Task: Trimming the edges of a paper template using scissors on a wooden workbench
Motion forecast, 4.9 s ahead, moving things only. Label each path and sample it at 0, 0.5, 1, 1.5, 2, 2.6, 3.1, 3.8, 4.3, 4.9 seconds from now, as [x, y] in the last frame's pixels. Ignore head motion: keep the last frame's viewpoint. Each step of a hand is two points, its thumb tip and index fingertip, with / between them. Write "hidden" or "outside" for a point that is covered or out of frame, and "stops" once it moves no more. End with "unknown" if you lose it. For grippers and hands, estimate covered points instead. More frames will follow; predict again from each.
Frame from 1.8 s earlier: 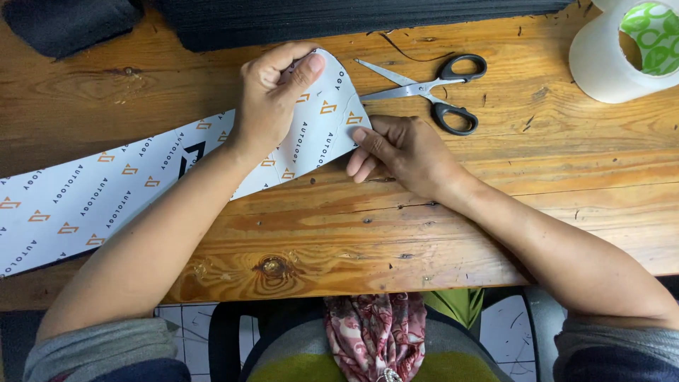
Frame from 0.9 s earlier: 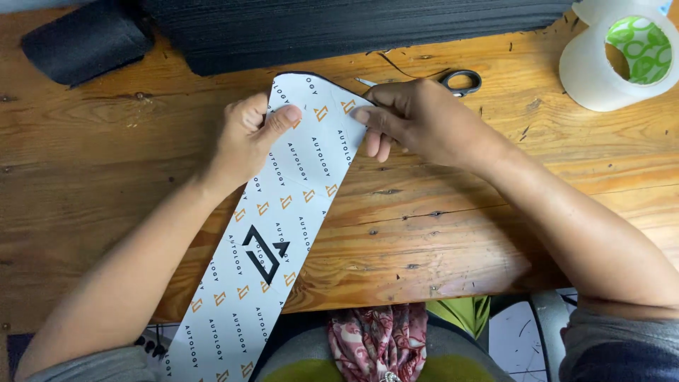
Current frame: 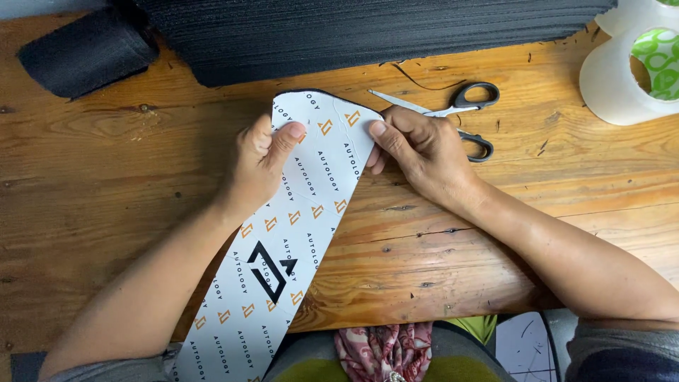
white printed template strip: [276, 236] [272, 241] [274, 252] [275, 253] [274, 254] [269, 255] [271, 255] [272, 245] [269, 244] [266, 241]
left hand: [297, 125]/[289, 148] [307, 131]/[299, 152] [322, 151]/[301, 173] [327, 154]/[293, 177] [328, 151]/[292, 178] [319, 144]/[309, 164] [324, 147]/[298, 170] [312, 136]/[294, 163] [315, 153]/[302, 147] [313, 137]/[294, 139]
right hand: [373, 123]/[373, 156] [377, 125]/[374, 140] [371, 136]/[368, 141] [362, 140]/[369, 147] [360, 140]/[370, 150] [360, 145]/[368, 156] [357, 141]/[370, 154] [368, 144]/[369, 160] [366, 142]/[361, 159] [364, 147]/[363, 177]

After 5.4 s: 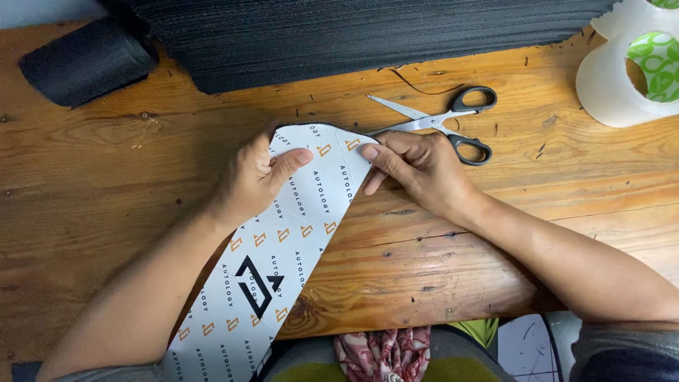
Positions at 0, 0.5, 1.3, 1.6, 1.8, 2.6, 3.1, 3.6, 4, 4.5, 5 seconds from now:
black-handled scissors: [436, 121] [436, 121] [436, 121] [436, 121] [436, 121] [440, 122] [435, 117] [443, 117] [432, 118] [421, 122] [396, 132]
left hand: [314, 145]/[302, 145] [314, 155]/[303, 142] [307, 162]/[290, 152] [310, 155]/[297, 142] [308, 152]/[292, 139] [295, 145]/[289, 130] [295, 143]/[290, 127] [297, 144]/[292, 131] [294, 142]/[293, 123] [289, 139]/[289, 126] [301, 131]/[281, 147]
right hand: [366, 149]/[366, 177] [367, 146]/[371, 178] [368, 149]/[368, 172] [363, 153]/[364, 173] [361, 150]/[359, 166] [473, 144]/[470, 106] [468, 145]/[481, 104] [468, 129]/[469, 105] [457, 131]/[463, 100] [446, 149]/[441, 135] [397, 166]/[401, 166]

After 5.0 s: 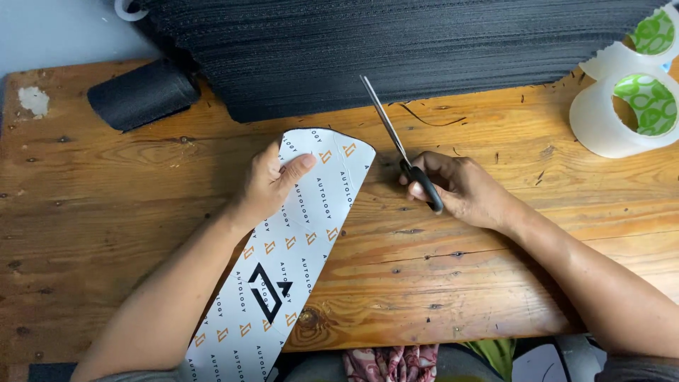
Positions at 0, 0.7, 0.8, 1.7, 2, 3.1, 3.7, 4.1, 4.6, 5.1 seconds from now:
black-handled scissors: [403, 156] [406, 162] [406, 163] [404, 171] [401, 174] [397, 173] [439, 146] stops
left hand: [319, 151]/[301, 165] [316, 151]/[300, 165] [316, 151]/[301, 165] [317, 151]/[299, 163] [315, 150]/[301, 162] [321, 152]/[304, 163] [313, 166]/[315, 151] [325, 159]/[311, 167] [321, 163]/[314, 168] [326, 165]/[316, 153]
right hand: [403, 186]/[408, 186] [409, 190]/[415, 190] [409, 193]/[418, 191] [405, 201]/[417, 191] [403, 206]/[414, 191] [404, 208]/[413, 188] [459, 162]/[470, 143] [391, 188]/[392, 187] [359, 167]/[367, 197] [360, 163]/[367, 199]

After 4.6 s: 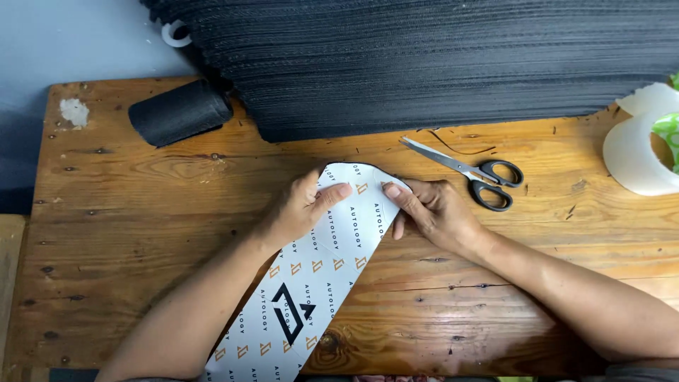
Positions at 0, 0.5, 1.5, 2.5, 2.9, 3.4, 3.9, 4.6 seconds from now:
left hand: [349, 188]/[341, 190] [355, 190]/[344, 176] [359, 186]/[344, 188] [363, 188]/[332, 205] [359, 188]/[333, 205] [349, 178]/[325, 189] [358, 182]/[326, 200] [355, 185]/[334, 195]
right hand: [387, 193]/[394, 224] [389, 190]/[394, 226] [367, 167]/[369, 163] [369, 171]/[373, 167] [367, 176]/[370, 174] [377, 186]/[387, 211] [383, 187]/[385, 214] [388, 199]/[388, 219]

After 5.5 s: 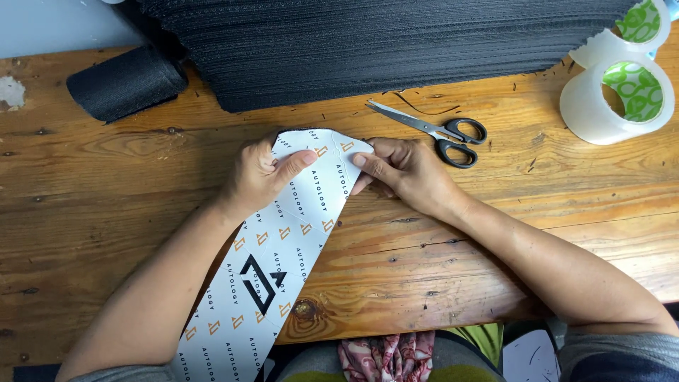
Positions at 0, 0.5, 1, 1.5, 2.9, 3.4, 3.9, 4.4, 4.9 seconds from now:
white printed template strip: [267, 253] [263, 256] [260, 245] [255, 242] stops
left hand: [315, 150]/[300, 157] [323, 139]/[297, 161] [327, 139]/[294, 160] [317, 142]/[287, 164] [314, 145]/[290, 163] [314, 143]/[291, 161] [312, 146]/[292, 160] [303, 149]/[304, 142] [303, 147]/[303, 139]
right hand: [354, 161]/[359, 181] [360, 159]/[361, 176] [356, 162]/[356, 178] [355, 168]/[354, 182] [366, 164]/[356, 160] [365, 165]/[359, 161] [365, 160]/[363, 161] [459, 152]/[466, 136] [451, 147]/[465, 127]

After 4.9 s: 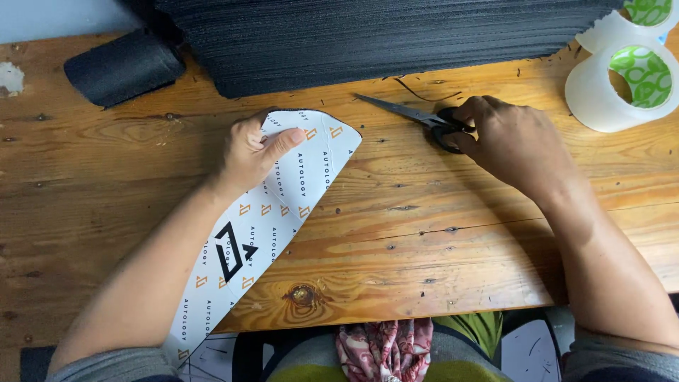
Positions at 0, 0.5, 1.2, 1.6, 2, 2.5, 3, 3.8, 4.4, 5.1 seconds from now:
black-handled scissors: [433, 121] [391, 148] [377, 161] [372, 159] stops
left hand: [299, 134]/[300, 126] [297, 122]/[287, 136] [290, 120]/[276, 141] [293, 120]/[279, 141] [292, 121]/[284, 138] [292, 123]/[282, 137] [289, 124]/[280, 138] [291, 122]/[280, 140] [291, 119]/[280, 138] [291, 120]/[277, 143]
right hand: [450, 135]/[465, 115] [385, 178]/[394, 157] [380, 190]/[398, 169] [376, 197]/[398, 169] [376, 192]/[396, 168] [373, 195]/[395, 167] [373, 193]/[396, 163] [373, 197]/[396, 170] stops

